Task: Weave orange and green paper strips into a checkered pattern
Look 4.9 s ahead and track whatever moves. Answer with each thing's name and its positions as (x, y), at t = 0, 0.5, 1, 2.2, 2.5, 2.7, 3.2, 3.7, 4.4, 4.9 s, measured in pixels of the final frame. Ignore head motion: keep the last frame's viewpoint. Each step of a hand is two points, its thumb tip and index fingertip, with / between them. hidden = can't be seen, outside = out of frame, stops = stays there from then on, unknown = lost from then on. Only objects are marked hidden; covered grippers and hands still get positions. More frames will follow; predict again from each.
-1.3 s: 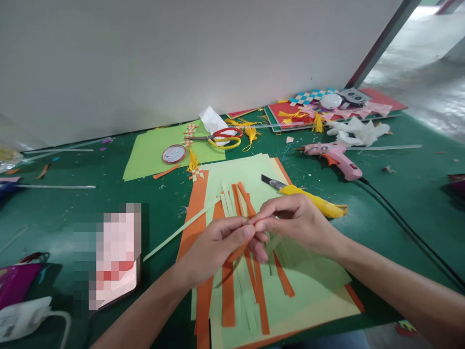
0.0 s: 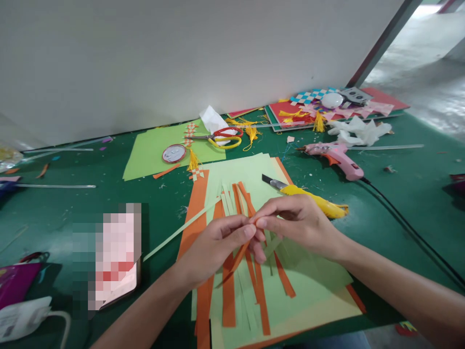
orange paper strip: (244, 246) (253, 224) (264, 209) (259, 216) (248, 246) (248, 247) (247, 246) (242, 246) (260, 210) (263, 206)
left hand: (256, 225)/(262, 243) (257, 229)/(263, 251) (257, 227)/(261, 248) (260, 227)/(267, 230) (255, 222)/(267, 234) (255, 224)/(265, 232) (255, 223)/(262, 236) (256, 227)/(259, 241) (254, 223)/(252, 238) (253, 220)/(254, 237)
right hand: (258, 223)/(254, 232) (259, 213)/(262, 224) (279, 182)/(281, 192) (268, 195)/(271, 205) (256, 222)/(256, 230) (257, 224)/(254, 229) (256, 222)/(252, 227) (255, 219)/(258, 226) (278, 183)/(283, 192) (281, 178)/(285, 187)

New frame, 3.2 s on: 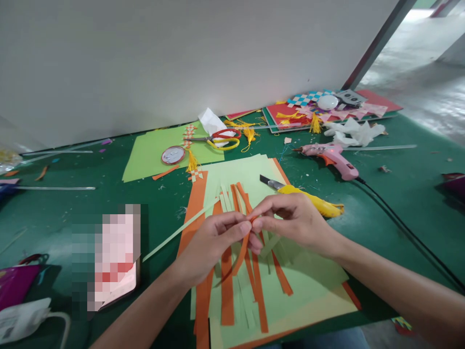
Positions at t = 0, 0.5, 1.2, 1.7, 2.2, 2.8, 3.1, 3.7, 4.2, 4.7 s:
orange paper strip: (244, 245) (240, 245) (258, 210) (261, 207) (261, 206) (261, 204) (259, 203) (280, 235) stops
orange paper strip: (248, 207) (248, 207) (248, 207) (248, 207) (248, 207) (248, 207) (248, 207) (248, 207) (248, 207) (249, 217)
left hand: (252, 222)/(259, 235) (253, 226)/(256, 240) (251, 222)/(250, 237) (250, 219)/(251, 236) (248, 220)/(244, 245) (246, 218)/(242, 241) (245, 218)/(239, 240) (261, 242)/(248, 261) (244, 230)/(232, 239) (251, 224)/(245, 239)
right hand: (252, 221)/(250, 226) (252, 218)/(255, 226) (274, 183)/(279, 192) (277, 178)/(281, 187) (278, 178)/(282, 186) (280, 175)/(283, 184) (278, 176)/(281, 184) (280, 200)/(287, 207) (268, 203)/(262, 207) (249, 219)/(259, 233)

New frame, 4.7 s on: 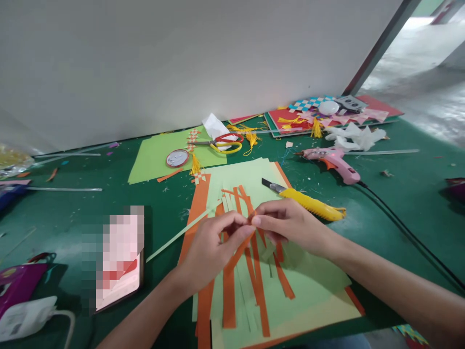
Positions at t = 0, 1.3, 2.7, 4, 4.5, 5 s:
orange paper strip: (251, 219) (259, 213) (259, 228) (256, 226) (247, 214) (257, 211)
left hand: (253, 225)/(247, 241) (255, 228)/(250, 236) (258, 227)/(260, 244) (259, 226)/(266, 241) (256, 226)/(260, 237) (260, 231)/(269, 240)
right hand: (251, 221)/(261, 235) (298, 157)/(290, 175) (260, 205)/(249, 198) (253, 215)/(246, 213) (252, 212)/(259, 216) (251, 225)/(258, 228)

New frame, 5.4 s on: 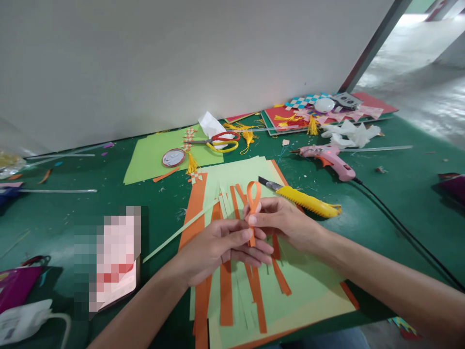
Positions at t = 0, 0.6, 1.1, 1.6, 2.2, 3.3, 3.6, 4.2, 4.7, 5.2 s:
orange paper strip: (253, 208) (254, 209) (266, 199) (267, 207) (269, 206) (270, 208) (268, 206) (259, 213) (254, 214) (251, 213)
left hand: (256, 230)/(265, 241) (256, 233)/(264, 241) (256, 224)/(262, 240) (254, 232)/(255, 245) (258, 235)/(258, 244) (257, 236)/(254, 251) (257, 236)/(245, 251) (253, 235)/(235, 248) (242, 238)/(225, 247) (234, 235)/(216, 244)
right hand: (245, 220)/(252, 225) (246, 224)/(251, 230) (250, 215)/(258, 223) (247, 227)/(253, 231) (249, 223)/(256, 231) (251, 229)/(256, 232) (254, 221)/(259, 222) (266, 198)/(274, 205) (271, 191)/(280, 201) (269, 190)/(278, 204)

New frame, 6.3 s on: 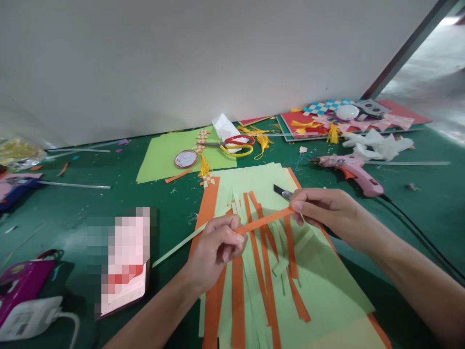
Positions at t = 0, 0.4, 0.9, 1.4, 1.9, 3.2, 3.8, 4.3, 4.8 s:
orange paper strip: (266, 220) (263, 219) (262, 218) (263, 218) (263, 218) (271, 261) (251, 250) (262, 254) (269, 228)
left hand: (241, 239)/(223, 246) (241, 238)/(224, 245) (240, 236)/(224, 241) (241, 235)/(225, 242) (241, 235)/(224, 241) (258, 222)/(273, 238) (266, 229)/(270, 254) (269, 235)/(278, 260) (270, 235)/(279, 261)
right hand: (291, 203)/(300, 221) (288, 203)/(301, 221) (285, 204)/(290, 215) (286, 204)/(292, 216) (287, 203)/(292, 215) (277, 226)/(283, 241) (268, 233)/(266, 241) (272, 221)/(275, 234) (268, 225)/(277, 241)

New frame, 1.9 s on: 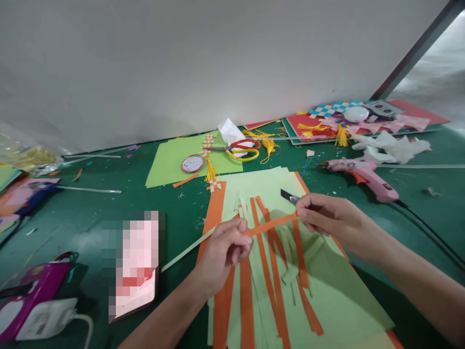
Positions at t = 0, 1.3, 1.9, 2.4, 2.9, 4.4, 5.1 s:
orange paper strip: (272, 224) (281, 270) (260, 258) (271, 262) (278, 235) (291, 224) (294, 222)
left hand: (249, 242)/(232, 247) (267, 229)/(283, 245) (275, 236)/(280, 262) (278, 242)/(288, 268) (279, 242)/(289, 270) (270, 233)/(290, 267) (279, 245)/(284, 268)
right hand: (296, 209)/(301, 221) (287, 233)/(292, 248) (277, 240)/(275, 248) (281, 228)/(284, 240) (277, 232)/(286, 249) (276, 227)/(296, 252) (273, 234)/(280, 249)

